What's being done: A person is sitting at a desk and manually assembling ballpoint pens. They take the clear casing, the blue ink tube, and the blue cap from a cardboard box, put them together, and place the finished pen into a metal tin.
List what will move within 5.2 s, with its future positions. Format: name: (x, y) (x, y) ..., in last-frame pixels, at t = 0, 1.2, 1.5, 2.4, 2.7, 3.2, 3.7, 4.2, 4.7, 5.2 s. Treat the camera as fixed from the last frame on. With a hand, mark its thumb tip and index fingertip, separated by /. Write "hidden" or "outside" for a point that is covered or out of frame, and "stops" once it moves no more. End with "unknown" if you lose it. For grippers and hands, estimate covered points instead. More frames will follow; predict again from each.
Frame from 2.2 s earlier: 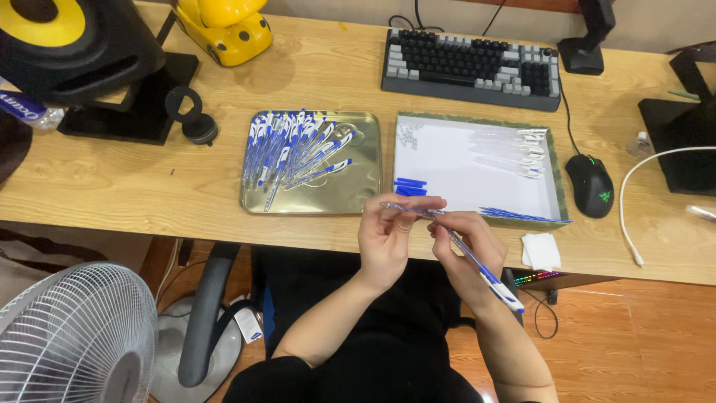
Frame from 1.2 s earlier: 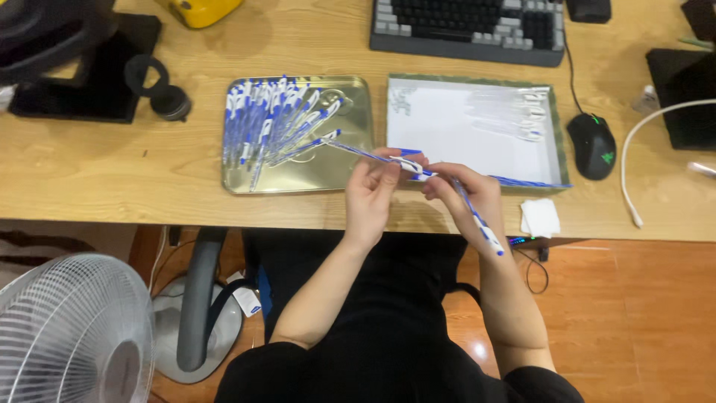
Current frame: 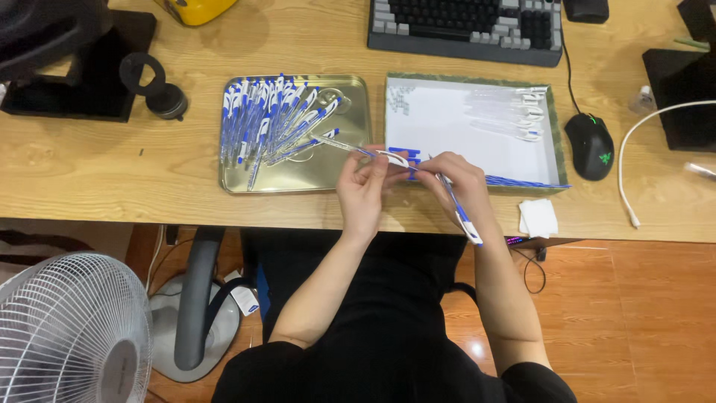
blue and white ballpoint pen: (460, 210) (588, 174) (591, 180) (453, 174) (456, 162) (434, 106) (526, 117) (525, 124) (500, 201) (495, 220)
clear pen casing with white clip: (360, 150) (326, 138) (323, 138) (383, 121) (377, 118) (381, 117) hidden hidden hidden hidden
clear pen casing with white clip: (304, 147) (304, 147) (304, 147) (304, 147) (304, 147) (304, 147) (317, 133) (327, 122) (345, 145) (400, 178)
blue pen cap: (336, 131) (336, 131) (336, 131) (336, 131) (336, 131) (336, 131) (340, 119) (343, 108) (357, 134) (372, 151)
left hand: (380, 155)/(377, 143) (344, 140)/(347, 135) (339, 141)/(341, 133) (399, 136)/(397, 126) (394, 127)/(390, 119) (399, 136)/(401, 125) (378, 120)/(374, 103) (332, 136)/(328, 127) (353, 148)/(360, 126) (395, 159)/(383, 143)
right hand: (413, 173)/(412, 165) (550, 155)/(543, 151) (550, 147)/(541, 141) (413, 147)/(404, 137) (406, 136)/(405, 127) (428, 83)/(426, 79) (517, 97)/(516, 93) (515, 103)/(517, 88) (468, 160)/(443, 154) (453, 178)/(455, 166)

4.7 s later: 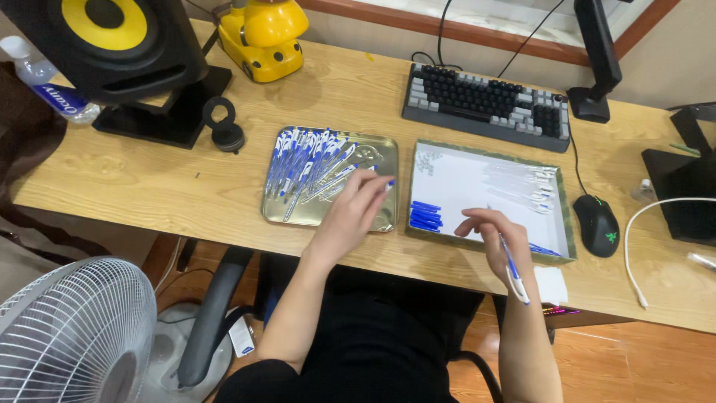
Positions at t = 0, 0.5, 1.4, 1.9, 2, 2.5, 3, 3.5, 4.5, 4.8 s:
blue and white ballpoint pen: (509, 259) (503, 275) (493, 291) (507, 287) (509, 285) (501, 295) (498, 298) (509, 293) (462, 225) (477, 245)
clear pen casing with white clip: (380, 190) (426, 221) (444, 229) (452, 241) (454, 240) (449, 236) (445, 233) (451, 250) (395, 175) (450, 177)
blue pen cap: (392, 182) (405, 196) (427, 222) (438, 245) (438, 245) (431, 238) (433, 224) (474, 253) (438, 210) hidden
blue ink tube: hidden hidden hidden hidden hidden hidden hidden hidden (397, 174) (445, 180)
left hand: (383, 196)/(391, 178) (420, 208)/(411, 194) (446, 228)/(443, 212) (456, 249)/(451, 239) (458, 250)/(452, 239) (457, 244)/(447, 232) (450, 235)/(445, 218) (467, 252)/(469, 248) (365, 190)/(364, 186) (414, 211)/(415, 206)
right hand: (482, 219)/(460, 211) (467, 232)/(471, 222) (453, 242)/(457, 237) (457, 247)/(459, 244) (459, 245)/(459, 243) (458, 248)/(460, 245) (453, 254)/(455, 244) (481, 254)/(485, 250) (436, 215)/(436, 207) (451, 205)/(440, 191)

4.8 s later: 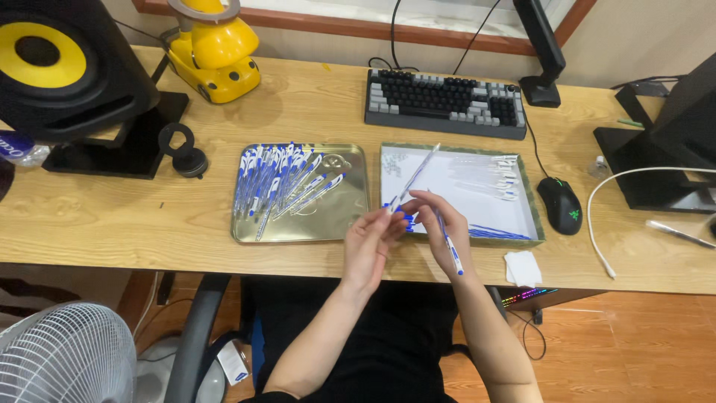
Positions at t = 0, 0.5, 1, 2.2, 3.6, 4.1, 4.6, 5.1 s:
blue and white ballpoint pen: (449, 241) (465, 234) (520, 185) (483, 229) (472, 220) (490, 231) (488, 220) (483, 236)
clear pen casing with white clip: (414, 178) (436, 184) (499, 109) hidden hidden hidden hidden hidden
blue ink tube: (412, 181) (433, 189) (443, 204) (426, 215) (455, 192) (483, 228) hidden hidden
left hand: (386, 215)/(386, 210) (420, 229)/(420, 216) (428, 236)/(428, 224) (412, 234)/(412, 226) (351, 200)/(350, 188) (314, 201)/(308, 194) (322, 203)/(313, 196) (321, 203)/(312, 197)
right hand: (419, 205)/(407, 193) (427, 204)/(439, 198) (477, 140)/(498, 129) (446, 190)/(440, 194) (461, 199)/(453, 192) (476, 224)/(471, 215) (470, 205)/(465, 193) (461, 215)/(455, 205)

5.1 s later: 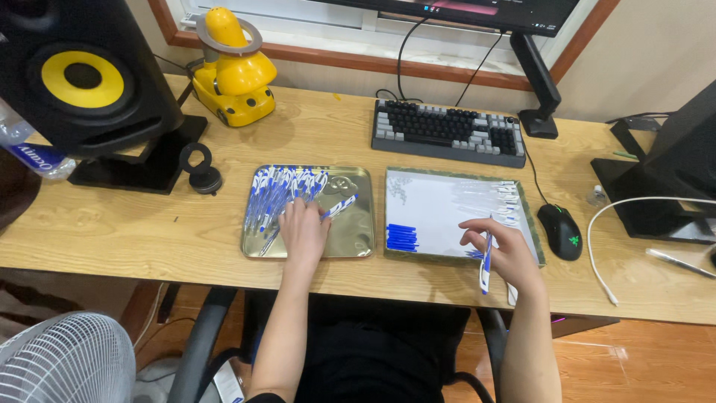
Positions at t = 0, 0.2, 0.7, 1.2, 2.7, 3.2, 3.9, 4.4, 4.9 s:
blue and white ballpoint pen: (487, 257) (486, 259) (459, 288) (491, 297) (468, 282) (479, 280) (467, 297) (504, 281) (440, 257)
clear pen casing with white clip: hidden (327, 209) (431, 254) (388, 259) (407, 251) (414, 253) (417, 268) (399, 270) (342, 241)
blue pen cap: hidden hidden (446, 247) (388, 225) (393, 248) (399, 259) (430, 266) (455, 252) (411, 239)
left hand: (329, 222)/(321, 217) (337, 211)/(330, 205) (431, 267)/(430, 240) (390, 244)/(391, 222) (404, 249)/(403, 238) (417, 256)/(412, 250) (432, 266)/(430, 258) (421, 264)/(422, 261) (359, 228)/(360, 227)
right hand: (466, 236)/(459, 227) (464, 237)/(459, 227) (433, 258)/(429, 244) (455, 249)/(431, 230) (421, 259)/(417, 254) (429, 258)/(424, 255) (433, 263)/(432, 259) (473, 245)/(469, 246) (420, 247)/(415, 239)

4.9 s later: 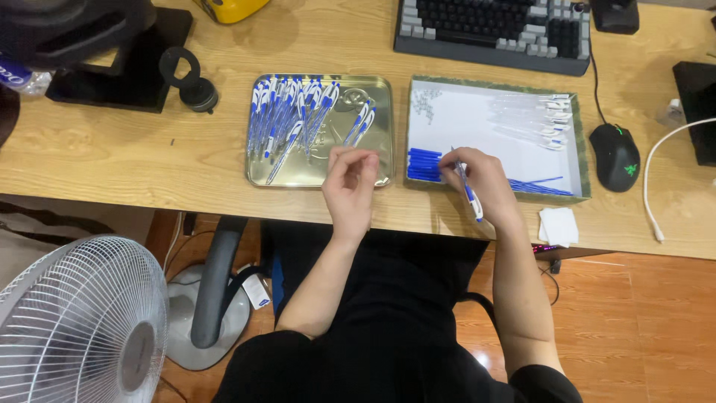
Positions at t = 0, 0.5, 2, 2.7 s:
blue and white ballpoint pen: (467, 187) (463, 190) (540, 130) (514, 125)
clear pen casing with white clip: (354, 170) (413, 139) (531, 93) hidden
blue ink tube: hidden (411, 140) (474, 157) (411, 134)
left hand: (374, 156)/(375, 154) (363, 147)/(366, 146) (448, 190)/(451, 192) (395, 173)/(397, 174)
right hand: (444, 174)/(440, 165) (436, 168)/(431, 159) (547, 98)/(546, 99) (477, 102)/(477, 110)

